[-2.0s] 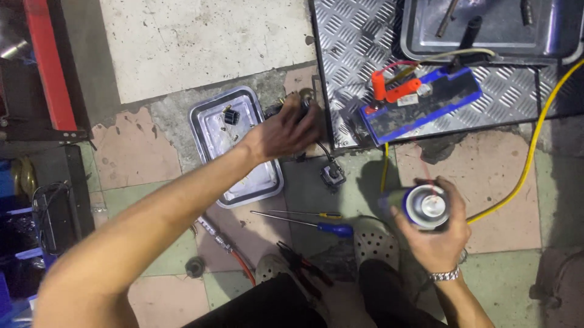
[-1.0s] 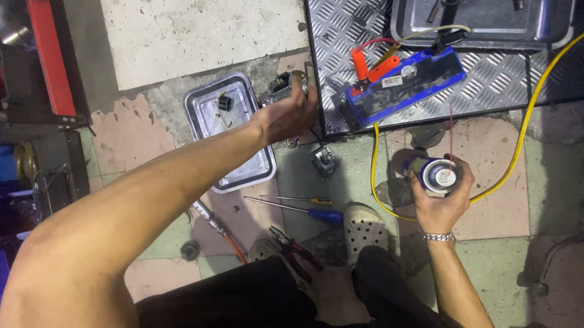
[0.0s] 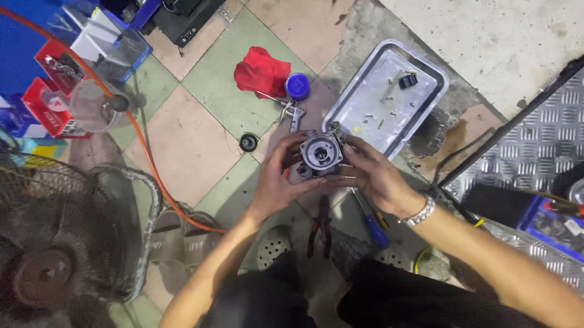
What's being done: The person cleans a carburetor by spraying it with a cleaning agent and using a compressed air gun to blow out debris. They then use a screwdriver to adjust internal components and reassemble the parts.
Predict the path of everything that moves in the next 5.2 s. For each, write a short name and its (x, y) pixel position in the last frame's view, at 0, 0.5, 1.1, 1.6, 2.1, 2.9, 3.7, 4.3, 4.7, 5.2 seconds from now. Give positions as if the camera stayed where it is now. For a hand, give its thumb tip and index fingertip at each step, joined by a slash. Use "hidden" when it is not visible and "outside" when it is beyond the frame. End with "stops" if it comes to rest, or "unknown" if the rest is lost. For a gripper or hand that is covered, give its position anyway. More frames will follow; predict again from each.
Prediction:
metal carburetor body: (320, 153) (287, 154) (247, 155) (233, 157) (226, 159) (243, 172) (215, 146) (198, 113) stops
air blow gun with orange hose: (293, 113) (293, 113) (293, 113) (297, 114) (295, 131) (277, 134) (318, 126) (231, 159) (229, 157) (220, 155)
left hand: (325, 183)/(306, 138) (287, 173)/(273, 142) (254, 175)/(233, 150) (218, 166)/(223, 161) (201, 160)/(226, 163) (226, 178)/(229, 149) (207, 146)/(214, 141) (202, 116)/(192, 119) (203, 117)/(192, 116) (211, 118)/(191, 110)
right hand: (346, 147)/(341, 136) (295, 148)/(308, 147) (298, 136)/(314, 124) (291, 132)/(304, 126) (284, 138)/(287, 137) (253, 163)/(265, 133) (315, 132)/(306, 127) (222, 153)/(230, 164) (221, 151)/(230, 168) (209, 146)/(220, 164)

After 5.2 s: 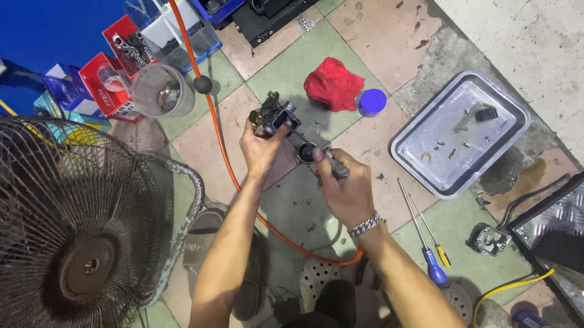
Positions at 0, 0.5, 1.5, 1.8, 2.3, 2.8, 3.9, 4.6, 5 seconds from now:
metal carburetor body: (275, 117) (278, 116) (290, 121) (292, 123) (280, 118) (286, 117) (289, 122) (296, 127) (291, 126)
air blow gun with orange hose: (332, 164) (340, 161) (341, 165) (347, 167) (356, 168) (344, 174) (351, 180) (358, 175) (371, 185)
left hand: (290, 126)/(266, 116) (295, 127)/(261, 106) (293, 144)/(278, 109) (292, 147)/(280, 110) (289, 124)/(269, 118) (290, 116)/(284, 121) (270, 117)/(296, 124) (274, 123)/(293, 124) (278, 127)/(286, 125)
right hand: (316, 153)/(319, 174) (324, 151)/(326, 172) (324, 156)/(326, 175) (330, 157)/(333, 179) (336, 156)/(338, 177) (330, 162)/(334, 182) (336, 170)/(340, 192) (342, 164)/(344, 188) (348, 170)/(346, 189)

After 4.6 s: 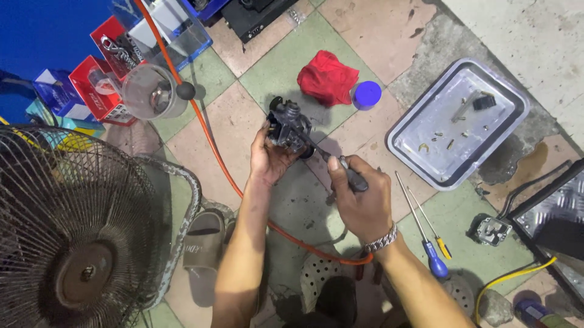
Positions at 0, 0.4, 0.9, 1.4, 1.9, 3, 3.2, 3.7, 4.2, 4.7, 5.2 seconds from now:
metal carburetor body: (288, 126) (284, 124) (281, 124) (283, 128) (293, 140) (289, 160) (292, 160) (290, 163) (291, 163) (289, 165) (288, 168)
air blow gun with orange hose: (349, 174) (363, 184) (354, 182) (363, 190) (361, 189) (359, 163) (356, 161) (352, 160) (356, 169) (327, 174) (309, 177)
left hand: (266, 122)/(286, 123) (271, 126)/(279, 124) (282, 128)/(276, 120) (298, 145)/(268, 113) (293, 152)/(286, 128) (290, 170)/(298, 176) (293, 171)/(300, 177) (289, 174)/(299, 180) (288, 174)/(299, 179) (285, 176)/(300, 174) (290, 176)/(287, 174)
right hand: (333, 163)/(336, 187) (339, 169)/(337, 189) (335, 168)/(339, 188) (348, 177)/(342, 195) (342, 178)/(343, 197) (340, 148)/(347, 177) (336, 150)/(343, 177) (334, 147)/(343, 173) (333, 154)/(342, 182) (307, 172)/(325, 188) (300, 180)/(315, 183)

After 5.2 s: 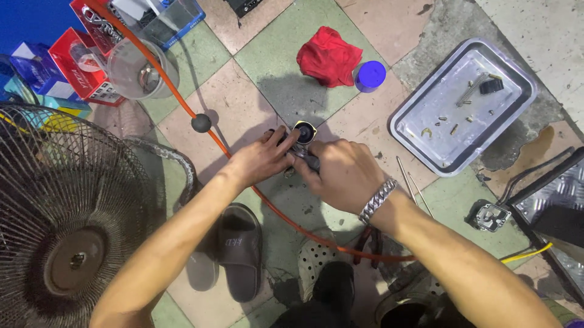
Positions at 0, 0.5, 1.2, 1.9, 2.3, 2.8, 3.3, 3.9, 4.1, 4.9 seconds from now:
metal carburetor body: (286, 150) (290, 149) (297, 137) (301, 135) (300, 134) (302, 135) (295, 133) (298, 131) (299, 133) (292, 143)
air blow gun with orange hose: (308, 159) (339, 160) (371, 180) (345, 175) (341, 178) (337, 177) (385, 183) (362, 186) (370, 186) (357, 194)
left hand: (288, 159)/(285, 157) (288, 156)/(301, 153) (289, 159)/(290, 115) (288, 157)/(296, 117) (287, 158)/(295, 117) (289, 157)/(296, 118) (292, 139)/(284, 133) (302, 139)/(283, 127) (301, 140)/(289, 128) (274, 149)/(289, 132)
right hand: (300, 164)/(315, 167) (322, 159)/(339, 174) (346, 179)/(353, 181) (327, 170)/(343, 180) (324, 174)/(339, 181) (317, 172)/(329, 186) (367, 170)/(368, 187) (344, 178)/(353, 188) (350, 182)/(354, 186) (341, 187)/(350, 193)

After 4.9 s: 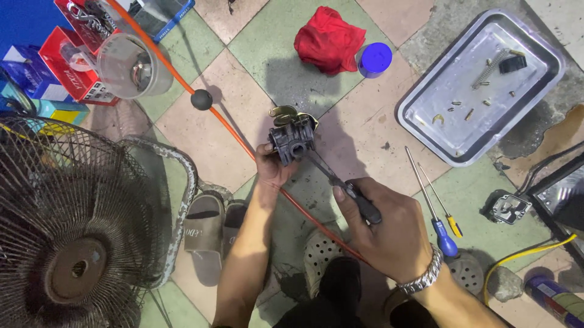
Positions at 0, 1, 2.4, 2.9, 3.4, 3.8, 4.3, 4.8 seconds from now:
metal carburetor body: (292, 138) (289, 140) (292, 132) (282, 128) (282, 128) (284, 135) (276, 145) (271, 158)
air blow gun with orange hose: (358, 200) (357, 210) (344, 199) (361, 205) (363, 214) (359, 211) (367, 213) (365, 214)
left hand: (273, 145)/(289, 126) (267, 147)/(293, 118) (271, 139)/(305, 126) (260, 137)/(298, 120) (260, 138)/(306, 114) (264, 142)/(279, 114) (260, 147)/(305, 134) (280, 152)/(297, 150)
right hand: (339, 194)/(350, 199) (338, 205)/(346, 209) (328, 193)/(339, 195) (342, 196)/(349, 198) (343, 206)/(346, 196) (339, 202)/(347, 206) (348, 207)/(351, 199) (341, 202)/(352, 215)

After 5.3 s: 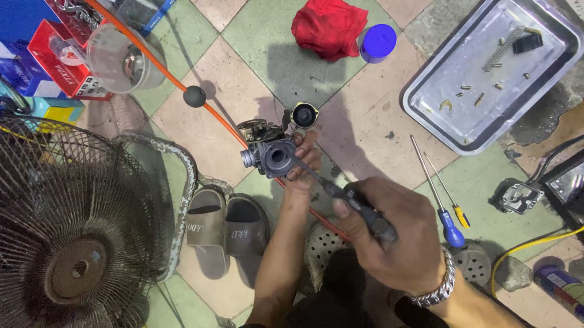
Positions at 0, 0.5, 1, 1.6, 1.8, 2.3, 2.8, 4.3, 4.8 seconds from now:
metal carburetor body: (269, 152) (267, 152) (265, 152) (267, 152) (267, 142) (291, 115) (324, 108) (472, 184) (480, 182)
air blow gun with orange hose: (367, 213) (361, 217) (356, 224) (354, 223) (390, 212) (378, 199) (431, 180) (399, 159) (399, 159)
left hand: (288, 145)/(297, 143) (292, 145)/(297, 143) (287, 144)/(297, 143) (264, 142)/(291, 139) (247, 138)/(291, 129) (271, 119)/(289, 105) (316, 100)/(323, 105) (474, 208)/(477, 157) (465, 198)/(514, 161)
right hand: (340, 205)/(357, 213) (336, 211)/(351, 213) (328, 215)/(346, 210) (328, 215)/(346, 215) (371, 202)/(367, 191) (357, 191)/(362, 205) (423, 157)/(413, 159) (492, 234)/(489, 186) (458, 206)/(477, 162)

